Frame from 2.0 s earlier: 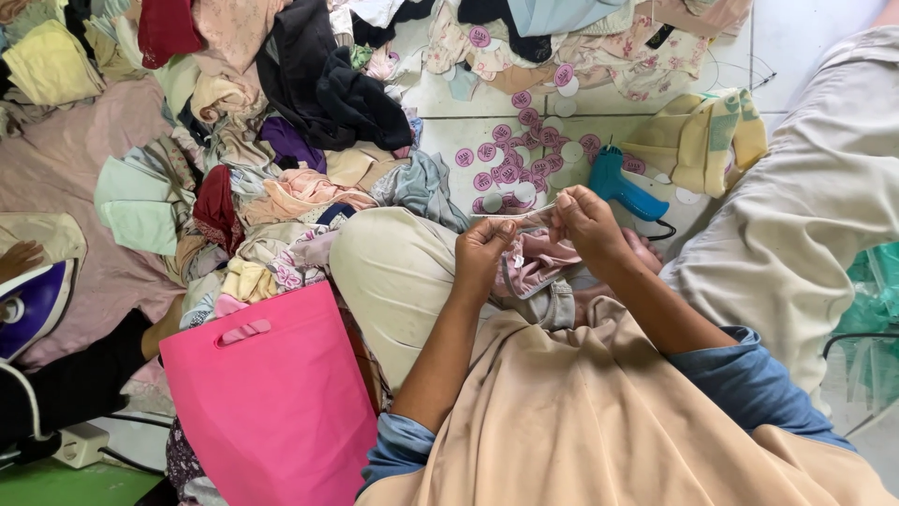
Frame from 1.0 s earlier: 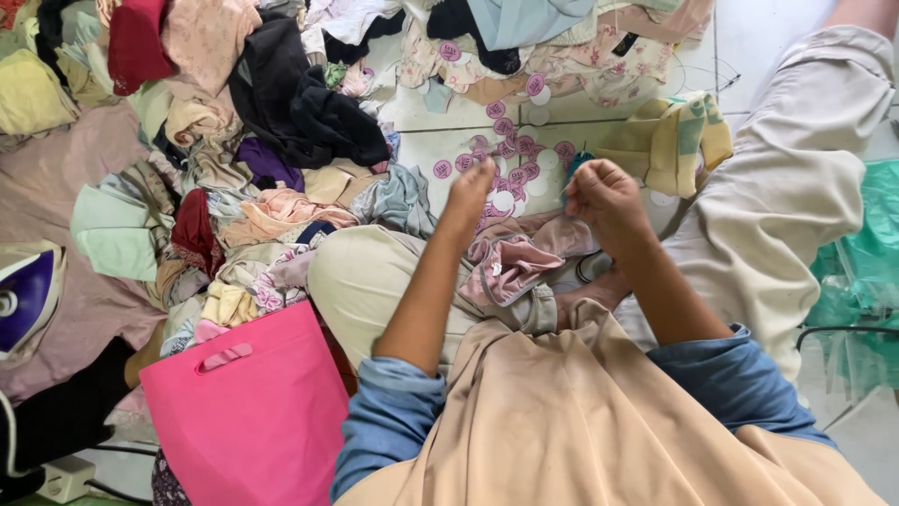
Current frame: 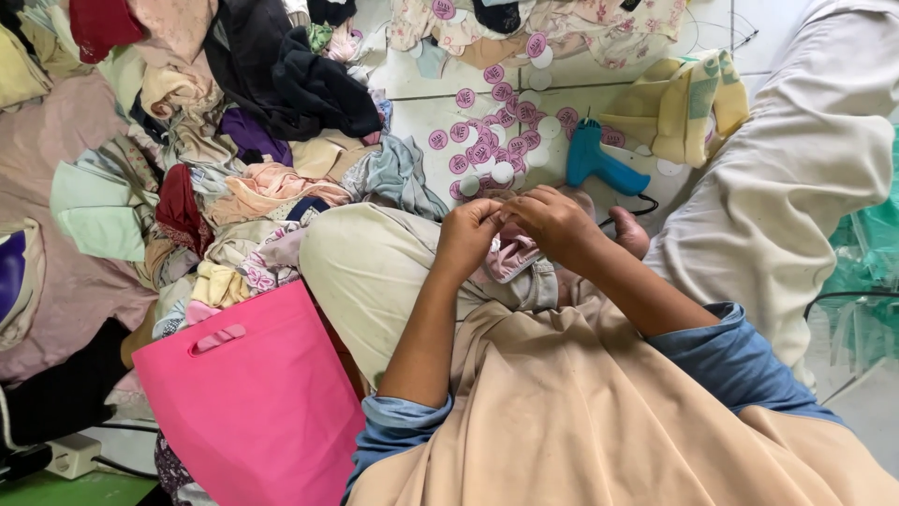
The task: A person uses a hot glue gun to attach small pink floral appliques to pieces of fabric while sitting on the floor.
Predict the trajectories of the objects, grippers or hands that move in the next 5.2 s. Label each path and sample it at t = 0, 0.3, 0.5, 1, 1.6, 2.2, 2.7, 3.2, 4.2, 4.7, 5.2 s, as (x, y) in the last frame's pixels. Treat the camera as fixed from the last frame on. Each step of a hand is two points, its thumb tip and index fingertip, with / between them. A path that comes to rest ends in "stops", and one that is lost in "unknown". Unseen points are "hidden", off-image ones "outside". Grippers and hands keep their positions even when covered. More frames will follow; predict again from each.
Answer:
pink underwear with grey waistband: (513, 253) (514, 243) (513, 239) (512, 195) (470, 177) (511, 192) (537, 184) (610, 215) (563, 241) (542, 240) (528, 197)
left hand: (511, 214)/(519, 215) (502, 203)/(488, 206) (492, 234)/(480, 232) (443, 172)/(442, 162) (377, 147)/(389, 150) (379, 183)/(411, 180) (420, 185)/(438, 176) (533, 188)/(544, 184) (506, 210)/(518, 200) (519, 183)/(515, 173) (489, 126)/(505, 130)
right hand: (506, 217)/(502, 206) (527, 202)/(518, 198) (527, 204)/(523, 199) (545, 164)/(541, 162) (550, 91)/(548, 98) (633, 49)/(625, 56) (656, 68)/(645, 82) (734, 93)/(728, 92) (579, 167)/(575, 172) (538, 150)/(534, 152) (532, 96)/(524, 100)

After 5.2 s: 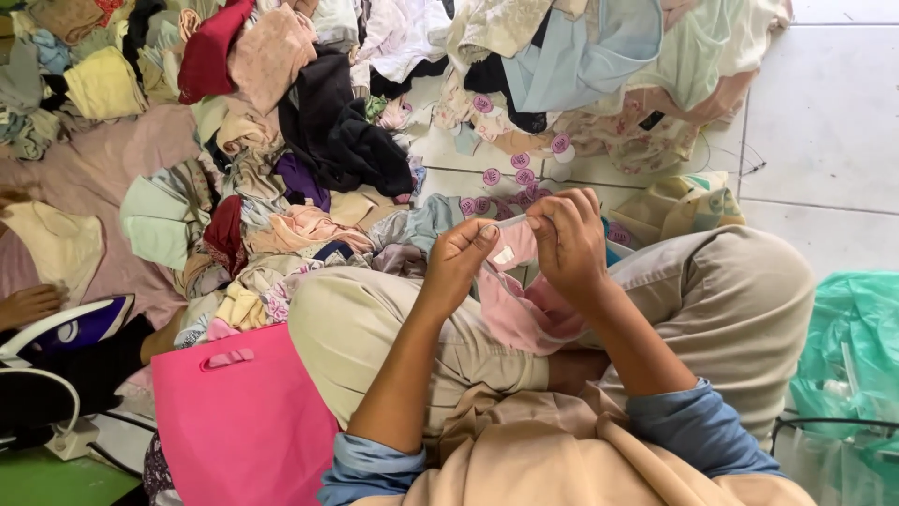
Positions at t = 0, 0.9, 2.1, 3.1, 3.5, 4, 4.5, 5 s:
pink underwear with grey waistband: (523, 292) (522, 289) (486, 252) (497, 260) (485, 268) (487, 270) (493, 264) (478, 260)
blue gun-shaped tool: (612, 246) (612, 246) (612, 246) (583, 243) (584, 242) (582, 219) (606, 186) (517, 270)
left hand: (497, 228)/(511, 233) (493, 232)/(509, 241) (447, 238)/(455, 244) (466, 241)/(477, 242) (448, 241)/(462, 237) (450, 243)/(461, 240) (462, 240)/(470, 234) (461, 241)/(468, 233)
right hand: (534, 215)/(528, 214) (505, 238)/(507, 243) (585, 193)/(582, 195) (599, 237)/(608, 214) (598, 255)/(609, 215) (598, 259)/(609, 183) (577, 212)/(609, 164) (499, 287)/(499, 239)

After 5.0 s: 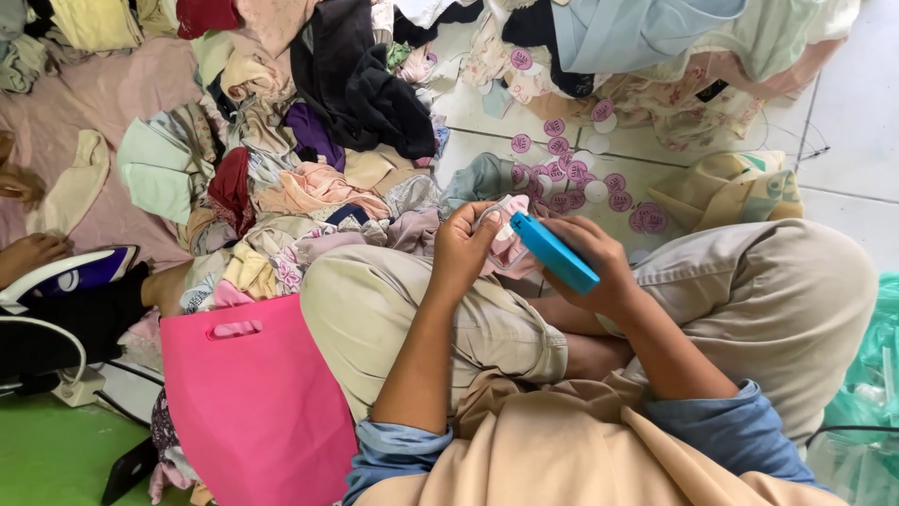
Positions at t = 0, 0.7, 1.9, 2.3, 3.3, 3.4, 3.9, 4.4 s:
pink underwear with grey waistband: (511, 239) (506, 235) (516, 224) (516, 229) (524, 253) (538, 248) (533, 254) (536, 262)
blue gun-shaped tool: (553, 253) (542, 253) (544, 262) (571, 234) (573, 231) (581, 232) (576, 236) (580, 224)
left hand: (494, 217)/(502, 208) (485, 216)/(490, 204) (508, 227)/(505, 211) (516, 229)/(513, 220) (525, 225)/(518, 222) (521, 236)/(529, 211) (535, 222)/(529, 214) (531, 217)/(529, 212)
right hand: (533, 271)/(539, 219) (532, 278)/(533, 225) (529, 288)/(546, 224) (553, 256)/(551, 245) (553, 250)/(567, 235) (564, 232)/(551, 243) (551, 248)/(548, 238) (552, 240)/(557, 228)

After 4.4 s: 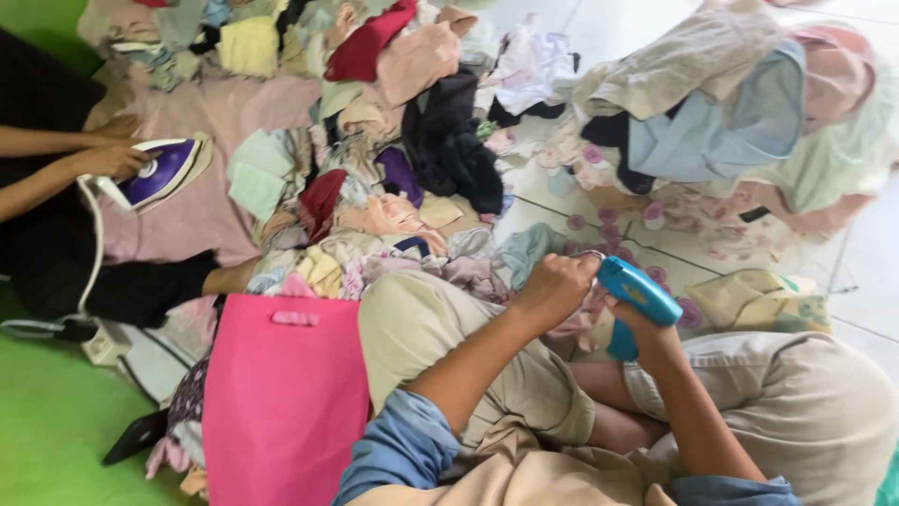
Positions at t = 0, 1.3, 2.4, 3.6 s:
pink underwear with grey waistband: (587, 320) (584, 289) (595, 290) (595, 289)
blue gun-shaped tool: (636, 294) (615, 298) (688, 269) (713, 298)
left hand: (590, 280)/(589, 275) (585, 246)/(589, 248) (568, 250)/(569, 252) (569, 256)/(573, 256)
right hand: (606, 303)/(612, 295) (612, 308)/(623, 268) (668, 300)/(722, 269) (657, 273)/(657, 269)

